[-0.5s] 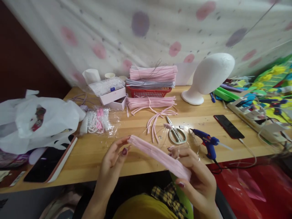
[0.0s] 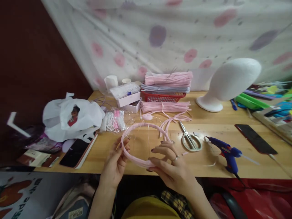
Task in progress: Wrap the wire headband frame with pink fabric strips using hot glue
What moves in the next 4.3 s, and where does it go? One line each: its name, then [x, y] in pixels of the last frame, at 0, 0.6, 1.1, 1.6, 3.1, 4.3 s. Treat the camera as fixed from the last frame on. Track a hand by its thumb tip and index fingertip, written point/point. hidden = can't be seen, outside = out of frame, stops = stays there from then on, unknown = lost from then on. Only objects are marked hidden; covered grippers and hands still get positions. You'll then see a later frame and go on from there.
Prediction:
pink-wrapped wire headband frame: [145, 145] [140, 136] [137, 136] [141, 135] [142, 133] [143, 132]
pink fuzzy strip: hidden hidden [172, 118] [181, 129] hidden [212, 130]
left hand: [126, 145]/[122, 138] [130, 142]/[121, 130] [123, 137]/[122, 132] [128, 133]/[126, 129] [129, 139]/[127, 132] [189, 158]/[183, 144]
right hand: [152, 164]/[149, 162] [153, 153]/[148, 152] [168, 125]/[169, 124] [176, 123]/[178, 125] unknown

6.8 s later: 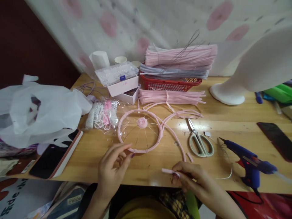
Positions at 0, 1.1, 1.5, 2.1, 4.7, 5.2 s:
pink-wrapped wire headband frame: [140, 131] [151, 144] [144, 133] [144, 137] [149, 130] [149, 130]
pink fuzzy strip: [182, 179] [187, 165] [179, 160] [180, 154] hidden hidden
left hand: [130, 152]/[131, 148] [107, 128]/[113, 135] [138, 155]/[139, 155] [137, 144]/[138, 139] unknown
right hand: [173, 171]/[172, 182] [181, 145]/[175, 153] [172, 138]/[166, 149] [161, 146]/[164, 161] unknown

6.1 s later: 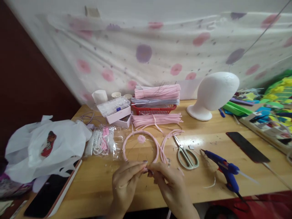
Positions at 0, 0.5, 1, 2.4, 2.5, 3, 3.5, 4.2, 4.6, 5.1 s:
pink-wrapped wire headband frame: [141, 148] [141, 148] [141, 148] [141, 148] [141, 148] [141, 148] [142, 151] [143, 153] [144, 166] [145, 159]
pink fuzzy strip: [153, 170] [152, 172] [149, 185] [157, 170] [157, 170] [164, 176] [170, 182] [175, 183] [179, 187] [175, 178]
left hand: [143, 167]/[148, 165] [143, 172]/[146, 173] [128, 178]/[130, 181] [138, 167]/[139, 172] [139, 168]/[139, 172] [139, 172]/[141, 175] [140, 174]/[143, 173] [141, 174]/[143, 172] [149, 178]/[147, 172] [149, 170]/[148, 168]
right hand: [154, 169]/[146, 171] [151, 174]/[143, 174] [152, 183]/[148, 187] [160, 172]/[157, 175] [160, 171]/[158, 175] [152, 177]/[149, 176] [150, 174]/[147, 176] [152, 171]/[149, 174] [157, 177]/[153, 181] [163, 176]/[159, 179]

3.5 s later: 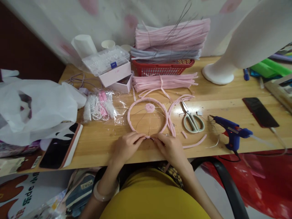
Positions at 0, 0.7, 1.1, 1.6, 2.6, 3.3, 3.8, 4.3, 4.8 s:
pink-wrapped wire headband frame: [147, 117] [150, 119] [153, 135] [155, 128] [145, 118] [141, 118] [132, 120] [138, 118] [145, 119]
pink fuzzy strip: [176, 145] [181, 146] [191, 153] [190, 145] [183, 137] [191, 115] [252, 41] [186, 112] [186, 112]
left hand: [144, 138]/[147, 137] [145, 138]/[147, 137] [156, 144]/[153, 137] [157, 137]/[155, 134] [148, 129]/[145, 129] [147, 131]/[144, 129] [141, 133]/[135, 128] [143, 132]/[138, 130] [141, 132]/[135, 129]
right hand: [155, 138]/[151, 139] [156, 136]/[153, 138] [165, 143]/[160, 146] [172, 142]/[167, 144] [166, 136]/[163, 137] [188, 119]/[185, 118] [230, 74]/[231, 61] [234, 138]/[238, 150] [222, 124]/[223, 130]

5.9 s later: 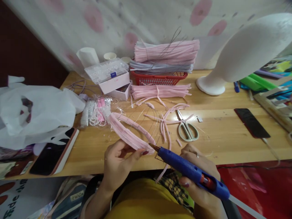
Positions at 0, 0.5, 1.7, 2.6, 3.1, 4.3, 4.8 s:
pink-wrapped wire headband frame: [131, 133] [133, 133] [125, 131] [114, 134] stops
pink fuzzy strip: [177, 121] [177, 121] [177, 121] [159, 117] [144, 145] [141, 146] [143, 147]
blue hot glue gun: [196, 175] [195, 172] hidden [204, 131] stops
left hand: [146, 147]/[141, 146] [147, 147]/[141, 146] [140, 144]/[133, 146] [125, 147]/[121, 146] [127, 146]/[124, 147] [128, 148]/[125, 148] [125, 145]/[122, 145]

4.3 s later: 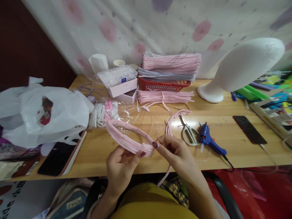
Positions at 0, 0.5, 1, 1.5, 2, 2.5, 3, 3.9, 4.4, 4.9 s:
pink-wrapped wire headband frame: [130, 137] [130, 136] [136, 135] [131, 131] [135, 132] [136, 132] [140, 132] [160, 131] [163, 136] [165, 137]
pink fuzzy strip: [157, 146] [159, 148] [166, 148] [182, 139] [174, 149] [174, 149] [179, 150] [200, 152] [194, 155] [199, 162]
blue hot glue gun: [208, 136] [208, 136] [208, 136] [208, 136] [209, 138] [223, 134] [236, 130] [271, 135] stops
left hand: [145, 149]/[139, 149] [140, 146]/[135, 146] [137, 143]/[132, 139] [126, 134]/[117, 127] [131, 134]/[121, 127] [132, 134]/[122, 128] [138, 136]/[126, 128] [159, 148]/[150, 142] [160, 148]/[153, 142] [165, 152]/[156, 145]
right hand: [153, 142]/[157, 152] [156, 146]/[156, 153] [161, 147]/[161, 153] [200, 144]/[193, 142] [218, 150]/[213, 146] unknown

